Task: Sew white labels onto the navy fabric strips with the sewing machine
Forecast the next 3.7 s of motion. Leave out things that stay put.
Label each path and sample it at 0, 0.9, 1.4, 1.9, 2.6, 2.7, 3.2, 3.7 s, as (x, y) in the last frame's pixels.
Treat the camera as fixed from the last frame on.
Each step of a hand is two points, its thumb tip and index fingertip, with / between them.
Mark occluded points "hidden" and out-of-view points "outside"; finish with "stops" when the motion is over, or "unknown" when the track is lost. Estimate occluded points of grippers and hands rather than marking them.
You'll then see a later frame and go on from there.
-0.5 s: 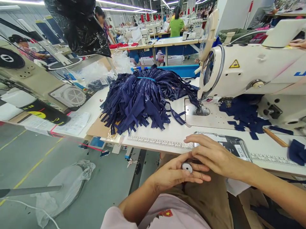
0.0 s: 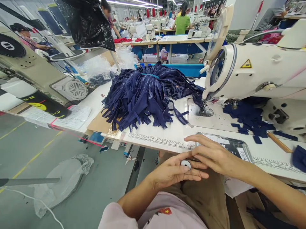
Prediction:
metal bobbin case: (185, 166) (180, 164) (170, 149) (183, 138) (191, 134) (189, 132) (192, 129) (184, 126)
silver bobbin: (185, 165) (181, 164) (170, 148) hidden hidden hidden hidden (213, 128)
left hand: (193, 168)/(201, 155) (185, 167)/(189, 146) (174, 148)/(176, 137) (185, 137)/(185, 127) (197, 138)/(190, 123) (196, 137)/(189, 122) (197, 133)/(189, 118) (185, 119)/(185, 122)
right hand: (197, 155)/(192, 160) (214, 134)/(211, 139) unknown

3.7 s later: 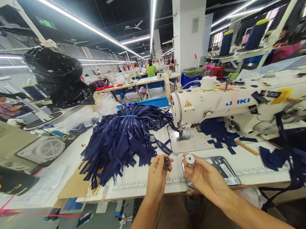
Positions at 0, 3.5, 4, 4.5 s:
metal bobbin case: (166, 163) hidden hidden (172, 155)
right hand: (192, 156)/(186, 157) (234, 76)/(235, 83) (230, 77)/(230, 81) (240, 78)/(237, 86)

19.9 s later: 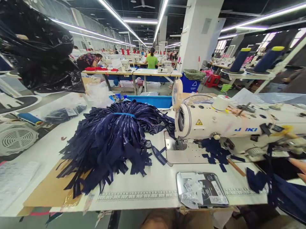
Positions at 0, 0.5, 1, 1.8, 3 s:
chain of sewn navy fabric strips: (161, 144) (160, 143) (157, 140) (150, 134) (163, 140)

